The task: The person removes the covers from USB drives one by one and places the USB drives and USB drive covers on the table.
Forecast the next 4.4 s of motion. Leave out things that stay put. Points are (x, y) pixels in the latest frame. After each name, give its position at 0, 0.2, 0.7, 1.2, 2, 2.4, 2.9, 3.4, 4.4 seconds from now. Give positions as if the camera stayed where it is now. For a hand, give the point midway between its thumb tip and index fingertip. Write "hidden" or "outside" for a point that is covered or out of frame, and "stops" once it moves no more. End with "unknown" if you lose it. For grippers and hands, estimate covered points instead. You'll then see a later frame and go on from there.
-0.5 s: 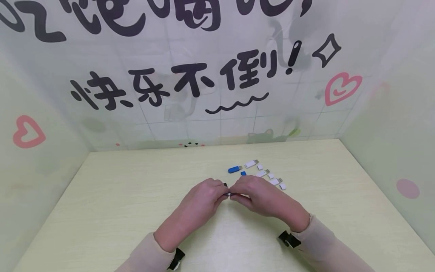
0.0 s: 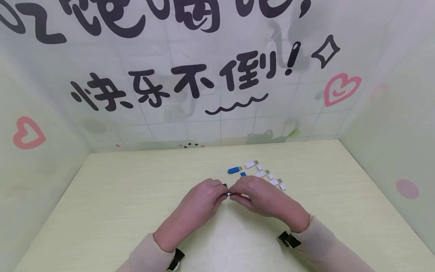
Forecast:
gray USB drive: (226, 194) (227, 194) (226, 193) (226, 193) (225, 193) (224, 192) (221, 191) (224, 191) (248, 192)
gray USB cover: (232, 194) (232, 194) (232, 193) (232, 193) (232, 193) (232, 192) (235, 190) (247, 191) (265, 191)
left hand: (221, 196) (221, 196) (220, 196) (219, 196) (219, 195) (218, 195) (216, 193) (218, 193) (239, 192)
right hand: (224, 197) (224, 197) (224, 197) (224, 197) (224, 196) (225, 195) (230, 192) (242, 193) (259, 195)

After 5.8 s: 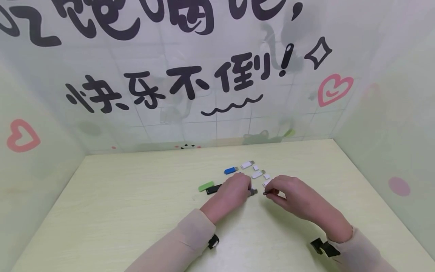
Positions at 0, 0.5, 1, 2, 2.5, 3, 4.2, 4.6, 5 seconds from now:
gray USB cover: (266, 193) (265, 194) (262, 195) (256, 196) stops
left hand: (244, 192) (245, 192) (243, 192) (207, 186) (199, 187) (198, 187) (196, 181) stops
right hand: (261, 196) (260, 197) (257, 198) (253, 199) (253, 198) (252, 197) (245, 186) (243, 183) (243, 182)

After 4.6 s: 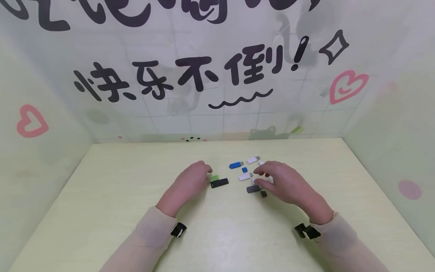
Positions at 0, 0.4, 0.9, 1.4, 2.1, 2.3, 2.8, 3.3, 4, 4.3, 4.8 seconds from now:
green USB drive: (212, 178) (213, 178) (211, 179) (212, 176) (220, 173) (223, 173) (227, 176) stops
green USB cover: (216, 178) (216, 178) (216, 178) (217, 176) (225, 172) (228, 173) (232, 175) stops
left hand: (204, 176) (203, 176) (202, 179) (203, 176) (211, 174) (214, 175) (218, 177) (219, 178) stops
right hand: (249, 179) (249, 178) (247, 177) (244, 175) (231, 173) (228, 174) (224, 176) (224, 179) stops

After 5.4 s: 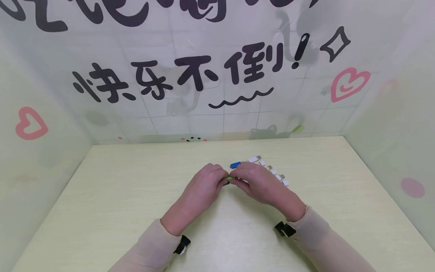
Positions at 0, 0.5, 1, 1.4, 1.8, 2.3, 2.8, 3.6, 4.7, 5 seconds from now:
green USB drive: (227, 178) (227, 179) (227, 178) (227, 178) (226, 178) (227, 178) (226, 177) (223, 177) (219, 169) (221, 167)
green USB cover: (232, 178) (232, 179) (232, 178) (232, 178) (232, 178) (233, 177) (234, 177) (235, 176) (243, 180) (247, 183)
left hand: (222, 182) (222, 182) (221, 181) (221, 181) (221, 181) (221, 181) (219, 180) (218, 179) (214, 170) (214, 168)
right hand: (224, 182) (225, 181) (225, 182) (225, 182) (225, 182) (225, 182) (226, 181) (227, 180) (236, 183) (240, 186)

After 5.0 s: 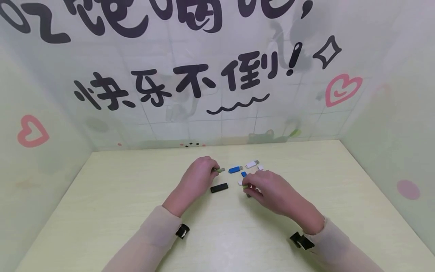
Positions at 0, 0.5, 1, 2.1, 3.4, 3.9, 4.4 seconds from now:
green USB cover: (245, 187) (249, 191) (249, 194) (245, 188) (225, 173) stops
left hand: (212, 172) (213, 171) (212, 171) (211, 169) (200, 180) (195, 186) unknown
right hand: (238, 189) (243, 195) (243, 196) (238, 192) (220, 175) stops

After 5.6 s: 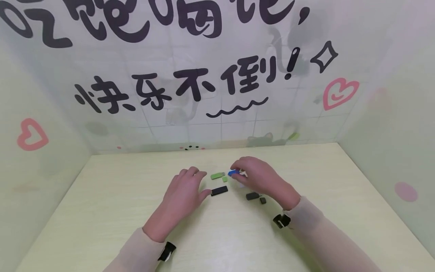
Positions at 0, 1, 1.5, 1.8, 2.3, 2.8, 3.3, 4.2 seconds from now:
left hand: (202, 183) (212, 188) (211, 193) (211, 193) (211, 194) (212, 194) (214, 192) (217, 194)
right hand: (226, 175) (242, 180) (243, 181) (242, 181) (241, 182) (235, 182) (230, 184) (223, 193)

